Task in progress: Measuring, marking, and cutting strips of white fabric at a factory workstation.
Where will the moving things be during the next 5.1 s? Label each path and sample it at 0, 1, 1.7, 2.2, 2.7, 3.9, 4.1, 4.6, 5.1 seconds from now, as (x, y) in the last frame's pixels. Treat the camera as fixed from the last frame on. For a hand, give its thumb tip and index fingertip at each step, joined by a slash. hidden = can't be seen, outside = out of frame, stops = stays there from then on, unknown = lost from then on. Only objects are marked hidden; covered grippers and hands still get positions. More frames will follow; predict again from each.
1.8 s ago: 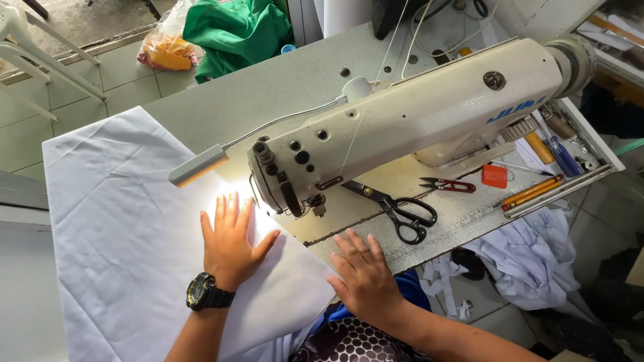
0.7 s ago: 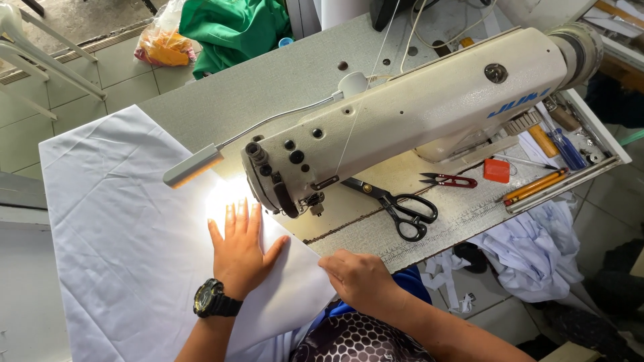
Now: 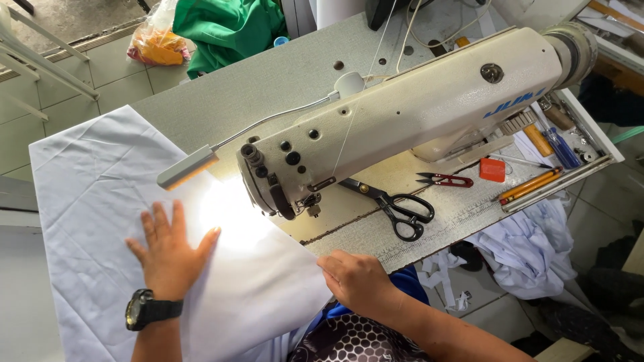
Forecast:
large white fabric piece: (161, 246) hidden (159, 243) (164, 269) (166, 275) (167, 271) (166, 274) (170, 274) (170, 277)
black tailor's shears: (387, 203) (385, 203) (393, 226) (399, 323) (363, 321) (348, 315) (350, 315) (339, 313) (332, 313)
right hand: (329, 273)/(322, 266) (406, 233)/(402, 207) (405, 265)/(401, 224) outside/(414, 319) (384, 360)/(368, 319) (369, 353)/(356, 311) (374, 355)/(359, 312) (357, 353)/(345, 311) (348, 353)/(336, 311)

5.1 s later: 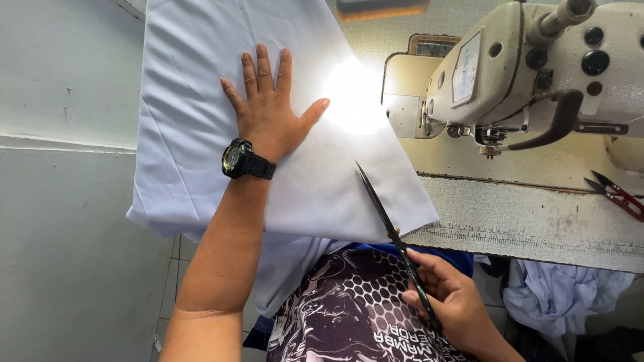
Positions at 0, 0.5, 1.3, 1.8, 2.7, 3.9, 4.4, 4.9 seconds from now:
large white fabric piece: (267, 126) (266, 129) (265, 130) (266, 133) (260, 134) (257, 137) (258, 132) (254, 132)
black tailor's shears: (404, 251) (399, 249) (403, 253) (400, 248) (394, 244) (386, 238) stops
left hand: (327, 101)/(283, 51) (338, 127)/(295, 76) (334, 160)/(313, 116) (303, 125)/(276, 80) (318, 162)/(292, 120) (306, 155)/(279, 115) (323, 182)/(296, 141) (314, 181)/(294, 151)
right hand: (405, 295)/(407, 251) (399, 291)/(402, 247) (405, 298)/(406, 254) (402, 291)/(402, 246) (393, 284)/(395, 242) (388, 280)/(388, 237) (390, 281)/(392, 240) (393, 281)/(392, 241)

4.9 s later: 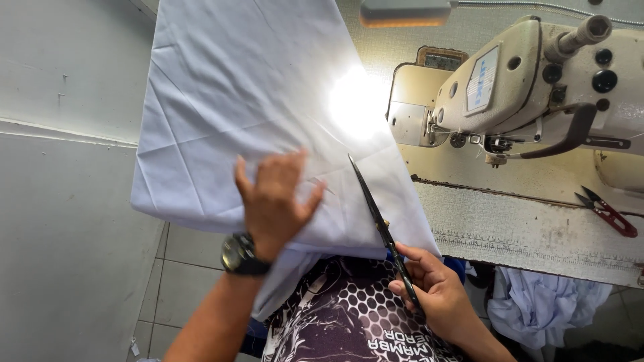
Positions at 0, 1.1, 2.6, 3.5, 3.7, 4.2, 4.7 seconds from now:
large white fabric piece: (267, 131) (275, 126) (275, 126) (277, 128) (281, 125) (278, 130) (278, 132)
black tailor's shears: (391, 244) (389, 242) (388, 238) (383, 217) (384, 221) (383, 203) (376, 173)
left hand: (323, 183)/(305, 152) (334, 202)/(303, 154) (342, 198)/(313, 153) (350, 202)/(322, 152) (352, 207)/(323, 156) (357, 218)/(329, 167) (359, 221)/(331, 170)
right hand: (394, 286)/(394, 246) (387, 284)/(392, 243) (384, 281)/(390, 240) (381, 261)/(386, 226) (381, 264)/(388, 228) (376, 246)/(385, 210) (366, 210)/(375, 180)

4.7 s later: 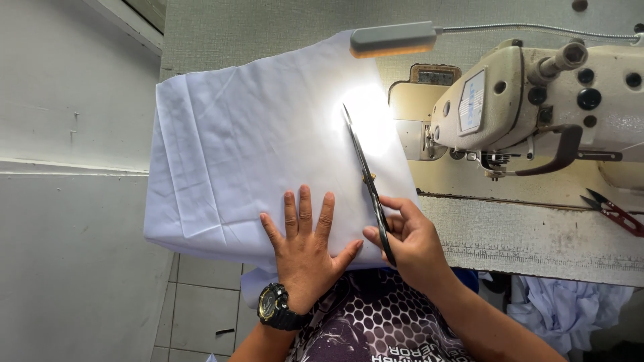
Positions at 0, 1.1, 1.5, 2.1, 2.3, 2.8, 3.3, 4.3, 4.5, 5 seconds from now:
large white fabric piece: (277, 161) (274, 165) (270, 164) (264, 175) (269, 170) (287, 153) (290, 147) (266, 167) (264, 189) (267, 224)
black tailor's shears: (374, 194) (361, 157) (352, 135) (345, 113) (343, 121) (524, 257) (544, 191) stops
white fabric strip: hidden hidden hidden hidden hidden (396, 192) (396, 192) (618, 263) (568, 259) (398, 295)
left hand: (362, 241)/(331, 194) (389, 281)/(394, 238) (388, 283)/(393, 239) (392, 286)/(398, 241) (396, 286)/(397, 241) (393, 257)/(397, 224) (396, 250)/(400, 218) (382, 265)/(377, 245) (370, 262)/(350, 268) (369, 289)/(374, 280)
right hand: (367, 232)/(375, 200) (352, 182)/(361, 160) (341, 161)/(353, 142) (336, 138)/(346, 116) (342, 156)/(348, 127) (516, 301)/(523, 257) (517, 218)/(531, 200) outside (622, 304)/(622, 289) (444, 349)/(431, 328)

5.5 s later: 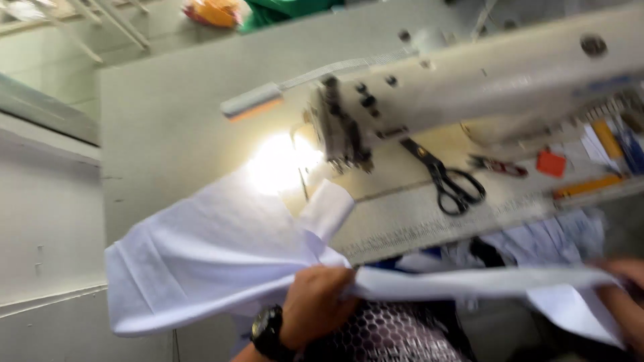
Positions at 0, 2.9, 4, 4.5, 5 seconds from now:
large white fabric piece: (211, 261) (607, 303) outside outside hidden
white fabric strip: (463, 284) (537, 349) (454, 254) (436, 246) (473, 293)
left hand: (356, 294)/(348, 285) (548, 360)/(580, 304) (437, 271)/(438, 247) (431, 259)/(399, 256) (469, 331)/(462, 313)
right hand: (586, 278)/(577, 276) (612, 306)/(599, 291) outside outside outside

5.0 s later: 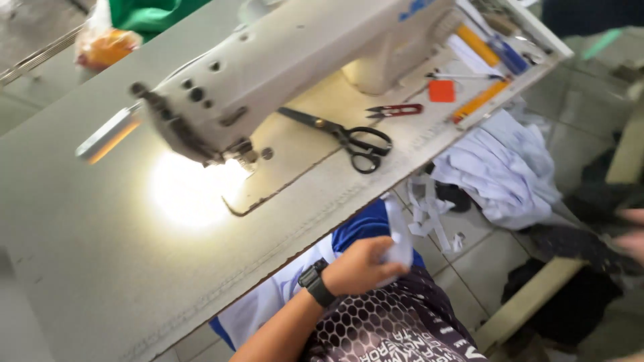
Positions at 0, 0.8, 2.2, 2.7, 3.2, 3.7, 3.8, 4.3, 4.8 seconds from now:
black tailor's shears: (340, 133) (343, 108) (346, 115) stops
white fabric strip: (397, 236) (338, 281) (297, 300) (291, 311) (275, 287) (252, 267) (240, 265) (190, 286) (187, 247)
left hand: (404, 273)/(398, 259) (341, 309)/(321, 301) (242, 336)/(226, 323) (268, 336)/(262, 342) (236, 324)/(222, 331) (149, 320)/(152, 326) (124, 317)/(127, 319) (36, 281)/(40, 271) (55, 131)/(34, 132)
right hand: (576, 227)/(581, 201) (336, 148)/(337, 126) (314, 316)/(287, 286) (288, 332)/(273, 327) (325, 252)/(329, 251) (359, 218)/(358, 221) (359, 221)/(359, 223) (346, 281)/(345, 278) (373, 305)/(374, 306)

